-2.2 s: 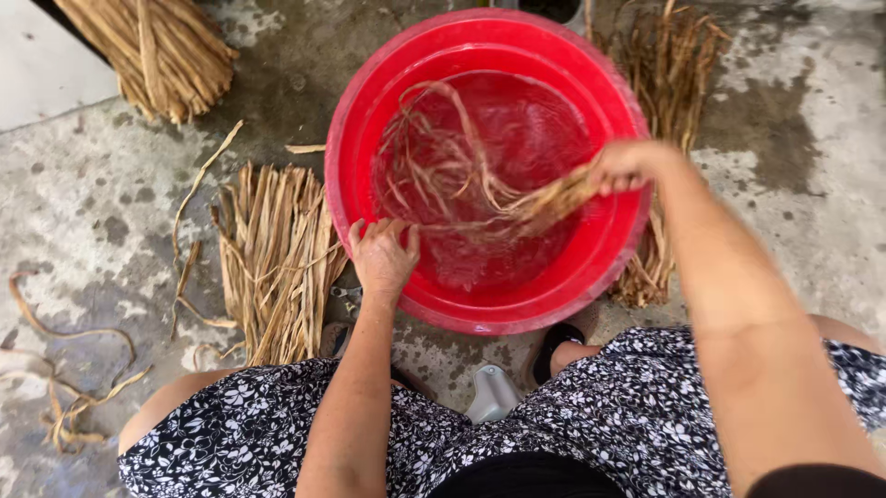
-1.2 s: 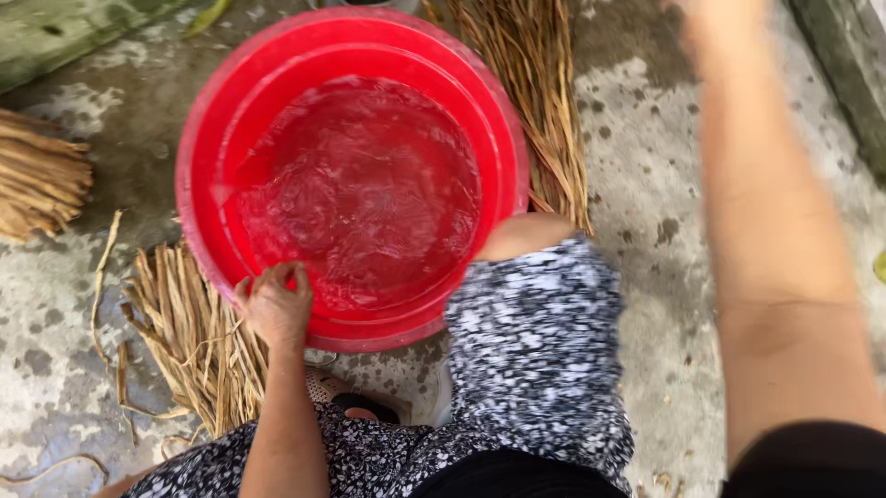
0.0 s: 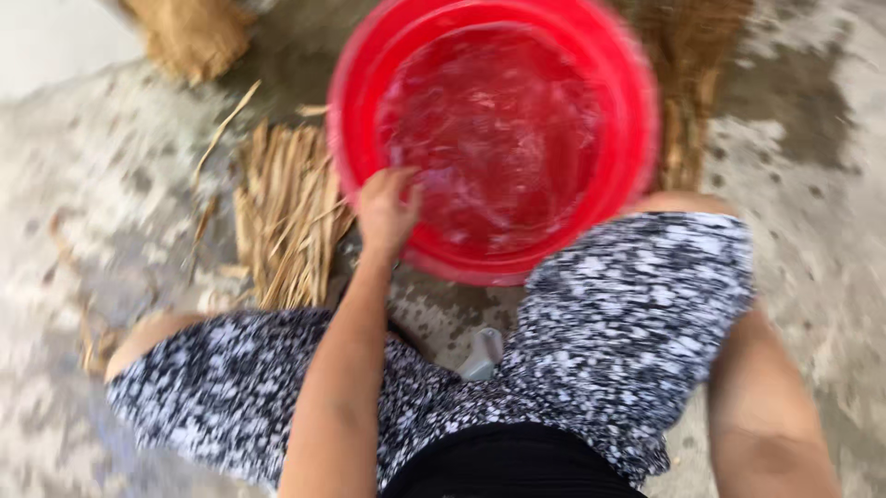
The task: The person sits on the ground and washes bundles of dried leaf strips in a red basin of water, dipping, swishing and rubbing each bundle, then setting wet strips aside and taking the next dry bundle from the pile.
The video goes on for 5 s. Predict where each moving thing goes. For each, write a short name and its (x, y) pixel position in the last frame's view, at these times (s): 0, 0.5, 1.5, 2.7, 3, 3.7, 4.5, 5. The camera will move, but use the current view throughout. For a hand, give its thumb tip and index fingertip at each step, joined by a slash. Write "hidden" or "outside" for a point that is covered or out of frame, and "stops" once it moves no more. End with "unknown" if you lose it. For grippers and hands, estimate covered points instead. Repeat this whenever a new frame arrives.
bundle of dried leaf strips: hidden hidden (295, 237) (303, 243) (279, 228) (151, 170) (160, 96) (299, 95)
left hand: (417, 186)/(411, 172) (276, 194)/(266, 184) (286, 237)/(282, 250) (315, 248)/(305, 249) (296, 228)/(273, 219) (170, 179)/(165, 169) (40, 8)/(155, 33) outside/(319, 4)
right hand: (666, 210)/(666, 202) (573, 33)/(553, 3) (581, 137)/(564, 112) (566, 151)/(552, 120) (556, 134)/(537, 102) (514, 114)/(495, 81) (407, 175)/(380, 131) (377, 263)/(360, 240)

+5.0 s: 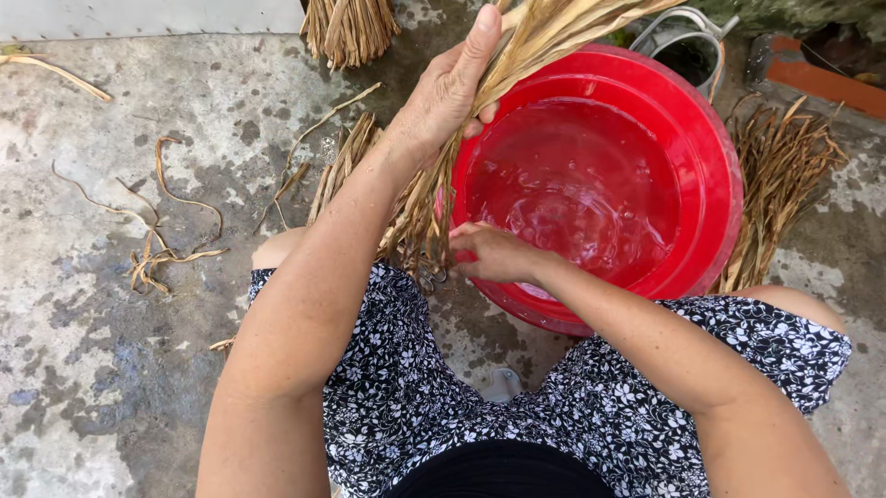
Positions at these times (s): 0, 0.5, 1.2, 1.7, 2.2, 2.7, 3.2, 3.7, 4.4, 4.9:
bundle of dried leaf strips: (464, 111) (340, 72) (445, 100) (577, 120) (552, 173) (538, 182) (526, 194) (524, 191) (545, 183) (542, 180)
left hand: (485, 10)/(523, 45) outside/(347, 32) (530, 127)/(481, 84) (593, 179)/(630, 143) (515, 226)/(500, 211) (564, 246)/(546, 224) (535, 226)/(529, 220) (555, 261)/(551, 265) (545, 207)/(554, 226) (537, 200)/(560, 222)
right hand: (451, 277)/(441, 251) (478, 235)/(482, 244) (630, 139)/(644, 116) (768, 178)/(796, 125) (634, 212)/(664, 178) (553, 233)/(569, 225) (596, 187)/(609, 186) (529, 227)/(532, 234) (541, 211)/(535, 218) (541, 205)/(541, 199)

